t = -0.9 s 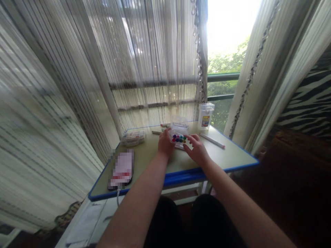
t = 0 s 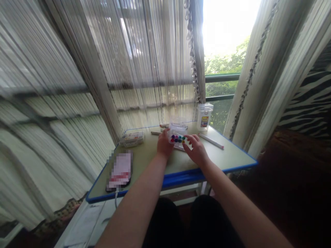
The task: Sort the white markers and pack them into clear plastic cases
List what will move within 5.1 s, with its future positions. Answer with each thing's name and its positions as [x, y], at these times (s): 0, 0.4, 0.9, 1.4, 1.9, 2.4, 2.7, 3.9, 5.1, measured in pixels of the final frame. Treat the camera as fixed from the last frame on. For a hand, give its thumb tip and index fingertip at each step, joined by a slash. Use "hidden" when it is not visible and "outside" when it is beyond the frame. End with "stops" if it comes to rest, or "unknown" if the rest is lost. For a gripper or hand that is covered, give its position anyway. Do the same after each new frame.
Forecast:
left hand: [172, 137]/[170, 131] [176, 138]/[172, 130] [177, 137]/[173, 130] [178, 138]/[174, 131] [179, 137]/[173, 130] [176, 138]/[173, 131] stops
right hand: [184, 143]/[183, 136] [180, 147]/[179, 147] [180, 145]/[178, 141] [182, 144]/[179, 139] [181, 144]/[179, 141] [180, 143]/[180, 142] [179, 143]/[181, 142] [188, 141]/[187, 137] [188, 141]/[187, 134]

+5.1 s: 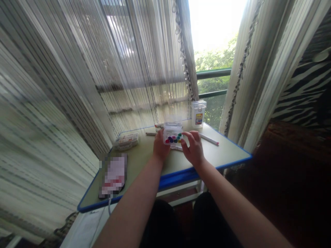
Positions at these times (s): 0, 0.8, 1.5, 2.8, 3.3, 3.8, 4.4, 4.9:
clear plastic case with markers and hinged lid: [173, 135] [173, 135] [173, 135] [162, 133] [156, 131] [152, 132] stops
left hand: [170, 137]/[167, 132] [170, 137]/[167, 132] [169, 137]/[167, 132] [160, 135]/[157, 130] [156, 135]/[151, 129] [153, 135]/[145, 128] [155, 135]/[148, 129] [156, 134]/[149, 129]
right hand: [183, 140]/[181, 133] [182, 140]/[180, 133] [184, 139]/[181, 134] [180, 136]/[179, 136] [173, 127]/[171, 126] [163, 127]/[165, 125] [163, 124]/[165, 123] [167, 128]/[167, 129]

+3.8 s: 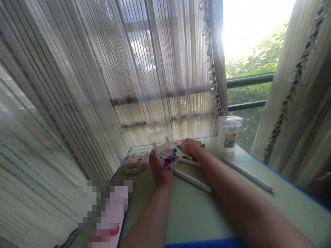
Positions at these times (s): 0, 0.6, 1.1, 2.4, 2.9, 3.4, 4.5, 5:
clear plastic case with markers and hinged lid: [167, 155] [170, 155] [168, 154] [159, 151] [159, 151] [160, 151] hidden [169, 152]
white marker with orange ends: hidden hidden hidden [178, 155] [177, 155] [181, 137] [202, 148] [264, 123]
right hand: [180, 144]/[182, 142] [180, 141]/[182, 138] [185, 146]/[185, 146] [184, 155]/[181, 152] [183, 158]/[181, 156] [179, 133]/[177, 131] [213, 144]/[214, 133] [285, 126]/[302, 119]

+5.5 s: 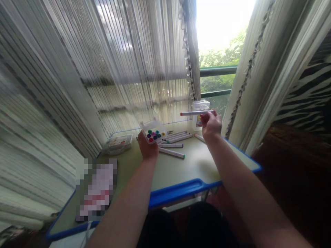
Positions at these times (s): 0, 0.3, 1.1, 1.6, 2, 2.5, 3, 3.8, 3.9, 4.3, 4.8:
clear plastic case with markers and hinged lid: [154, 134] [152, 134] [153, 133] [158, 134] [158, 135] [159, 136] [160, 137] [157, 135] [157, 135] [154, 134] [147, 132]
white marker with orange ends: [197, 113] [193, 116] [190, 118] [187, 119] [188, 119] [166, 128] [163, 134] [162, 132] [161, 132] [158, 130] [151, 129]
white marker with dark blue ends: [171, 145] [171, 145] [171, 145] [171, 145] [171, 145] [171, 145] [171, 145] [171, 145] [171, 145] [170, 148] [171, 134]
right hand: [209, 113]/[212, 110] [203, 115]/[206, 113] [197, 117]/[198, 114] [196, 116]/[197, 114] [196, 116]/[198, 113] [175, 130]/[179, 123] [166, 138]/[161, 132] [175, 140]/[173, 140] [174, 146]/[174, 145] [175, 149]/[174, 147] [180, 136]/[179, 135]

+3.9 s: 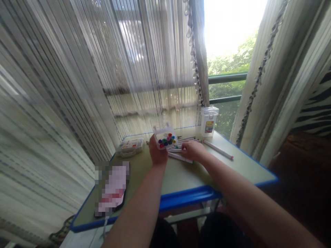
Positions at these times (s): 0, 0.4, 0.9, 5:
clear plastic case with markers and hinged lid: [167, 138] [164, 138] [158, 135] hidden
white marker with orange ends: [171, 135] [169, 134] [161, 132] hidden
white marker with green ends: [180, 157] [180, 157] [180, 157] [175, 171]
white marker with dark blue ends: [179, 150] [179, 151] [180, 138] [174, 161]
right hand: [183, 150]/[183, 149] [184, 153]/[183, 151] [189, 140]/[188, 139] [174, 172]/[169, 159]

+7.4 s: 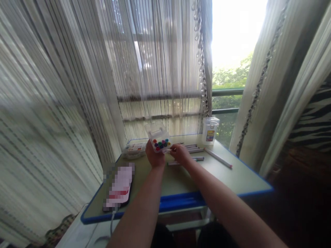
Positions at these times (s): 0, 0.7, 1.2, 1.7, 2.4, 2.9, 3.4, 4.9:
clear plastic case with markers and hinged lid: [157, 141] [158, 141] [157, 141] [156, 140] [160, 142] [160, 143] [168, 145] [175, 146]
white marker with orange ends: [152, 140] [152, 140] [151, 140] [150, 140] [155, 141] [155, 143] [164, 143] [171, 145]
white marker with brown ends: [169, 151] [170, 147] [173, 145] [176, 142] [185, 135] [177, 138] [173, 144] [175, 146]
right hand: [171, 151]/[169, 151] [174, 146]/[172, 144] [178, 144]/[177, 142] [184, 136]/[185, 135] [195, 132]/[195, 131] [191, 143]/[189, 142] [175, 144]/[174, 141] [184, 134]/[180, 133]

